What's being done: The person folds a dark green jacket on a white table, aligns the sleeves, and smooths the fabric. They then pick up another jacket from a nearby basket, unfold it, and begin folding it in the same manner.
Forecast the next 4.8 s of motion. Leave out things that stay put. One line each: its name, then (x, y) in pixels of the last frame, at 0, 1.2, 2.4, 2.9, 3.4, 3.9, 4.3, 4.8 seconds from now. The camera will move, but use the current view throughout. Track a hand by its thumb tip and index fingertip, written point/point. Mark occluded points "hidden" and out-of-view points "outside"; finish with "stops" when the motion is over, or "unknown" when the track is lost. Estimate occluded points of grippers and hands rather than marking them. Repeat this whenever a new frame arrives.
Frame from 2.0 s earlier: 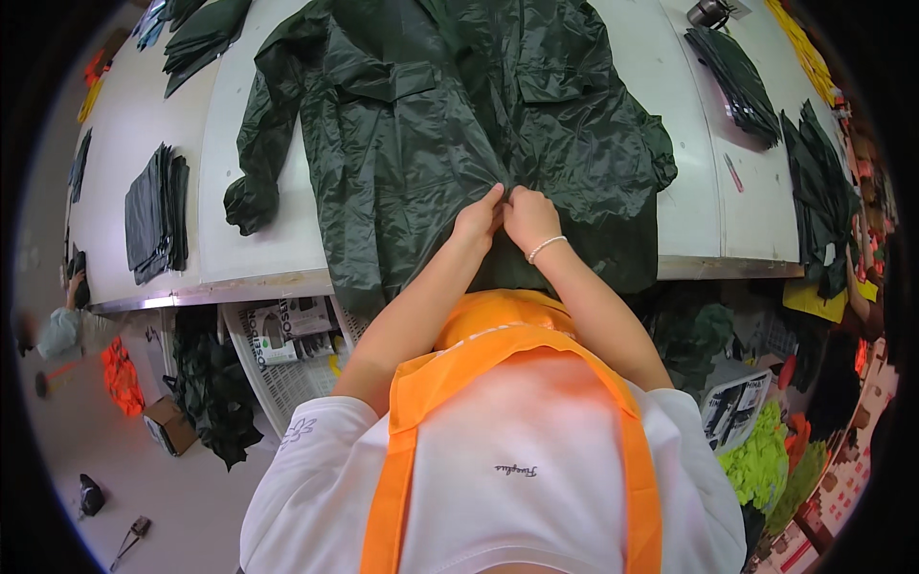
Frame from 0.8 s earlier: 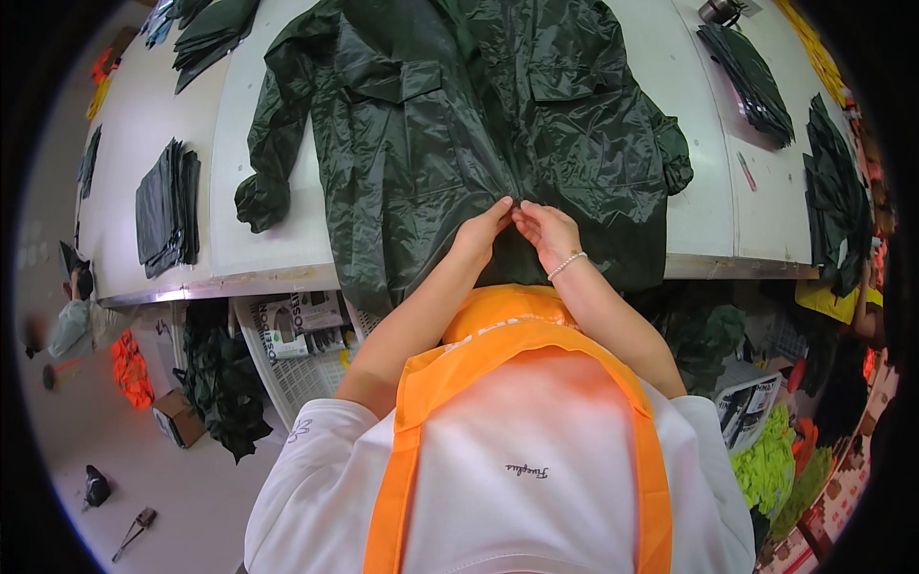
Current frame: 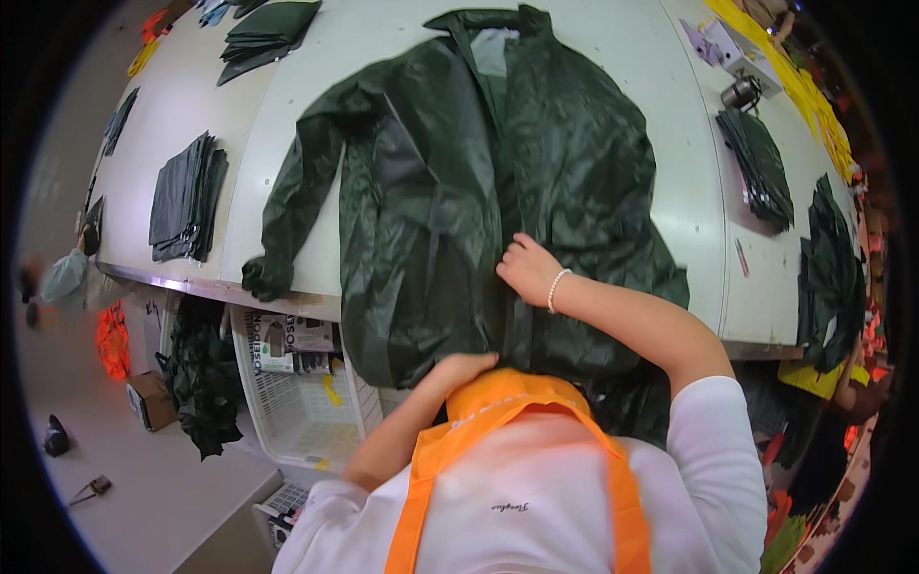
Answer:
dark green jacket: (495, 208) (483, 180) (485, 156) (481, 166) (487, 172) (489, 168) (525, 182) (506, 167)
small pink thread snips: (742, 258) (742, 258) (742, 258) (742, 258) (742, 258) (742, 258) (724, 218) (694, 166)
left hand: (498, 355)/(495, 369) (493, 254)/(493, 209) (490, 80)/(483, 90) (480, 118)/(467, 120) (496, 153)/(486, 170) (481, 142)/(485, 156) (483, 99)/(473, 74) (535, 52)/(519, 51)
right hand: (520, 280)/(514, 275) (496, 126)/(493, 125) (492, 92)/(493, 93) (494, 149)/(500, 143) (498, 164)/(501, 167) (494, 156)/(496, 162) (732, 248)/(743, 235) (691, 173)/(695, 169)

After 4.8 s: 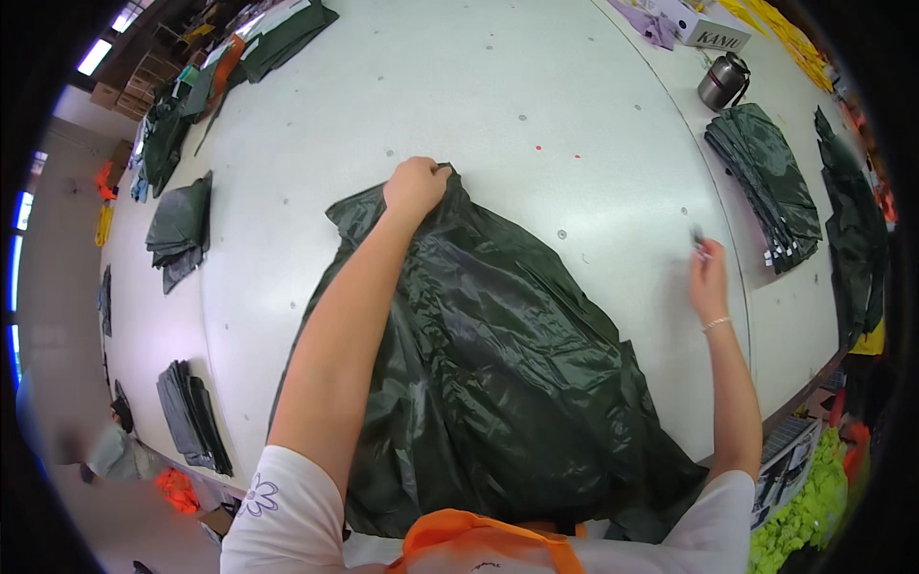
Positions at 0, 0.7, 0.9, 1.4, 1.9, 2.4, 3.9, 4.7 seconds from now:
dark green jacket: (459, 366) (433, 359) (435, 357) (434, 358) (431, 382) (449, 413) (483, 369) (472, 338)
small pink thread snips: (699, 247) (453, 183) (454, 187) (550, 193) (736, 310) (746, 330) stops
left hand: (447, 172)/(428, 176) (422, 171)/(429, 166) (420, 173)/(427, 166) (415, 165)/(410, 153) (400, 326)/(387, 317) (473, 453)/(464, 465) (359, 375)/(333, 353) (492, 400)/(480, 412)
right hand: (696, 252)/(700, 241) (446, 186)/(461, 180) (446, 188)/(457, 186) (549, 198)/(553, 196) (731, 306)/(743, 298) (480, 472)/(492, 467) (599, 319)/(618, 284) (506, 412)/(509, 407)

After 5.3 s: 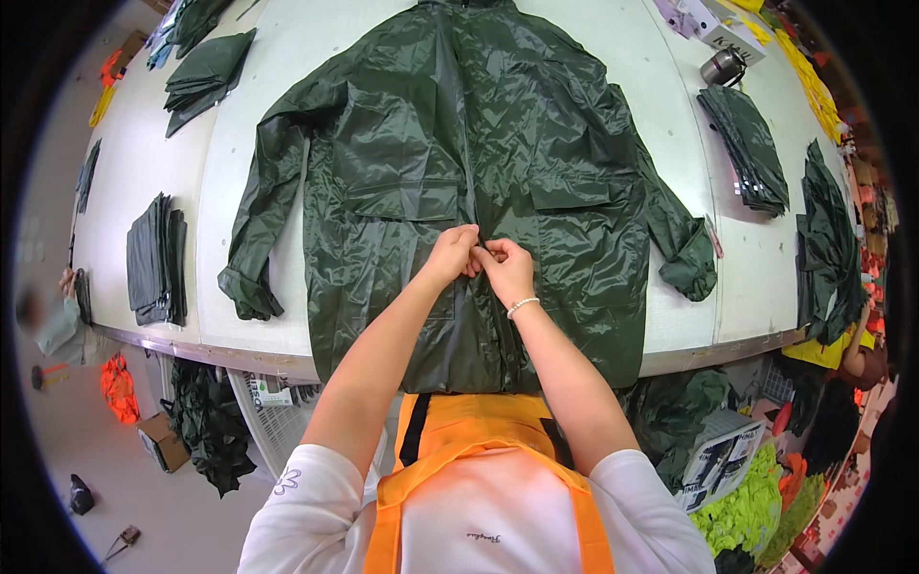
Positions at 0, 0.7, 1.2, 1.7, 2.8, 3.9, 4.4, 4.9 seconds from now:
dark green jacket: (474, 179) (478, 196) (488, 207) (496, 201) (477, 236) (461, 203) (432, 205) (342, 279)
small pink thread snips: (715, 240) (715, 240) (715, 240) (715, 240) (743, 211) (485, 198) (491, 191) hidden
left hand: (477, 227)/(474, 246) (447, 346)/(436, 310) (490, 319)/(479, 325) (482, 316)/(476, 333) (389, 318)/(385, 284) (360, 225)/(355, 231) (251, 303)/(254, 302) (228, 318)/(252, 295)
right hand: (480, 250)/(486, 248) (552, 327)/(574, 297) (499, 340)/(501, 337) (482, 338)/(492, 338) (736, 220)/(737, 217) (463, 205)/(472, 215) (475, 198)/(473, 209) (305, 355)/(312, 340)

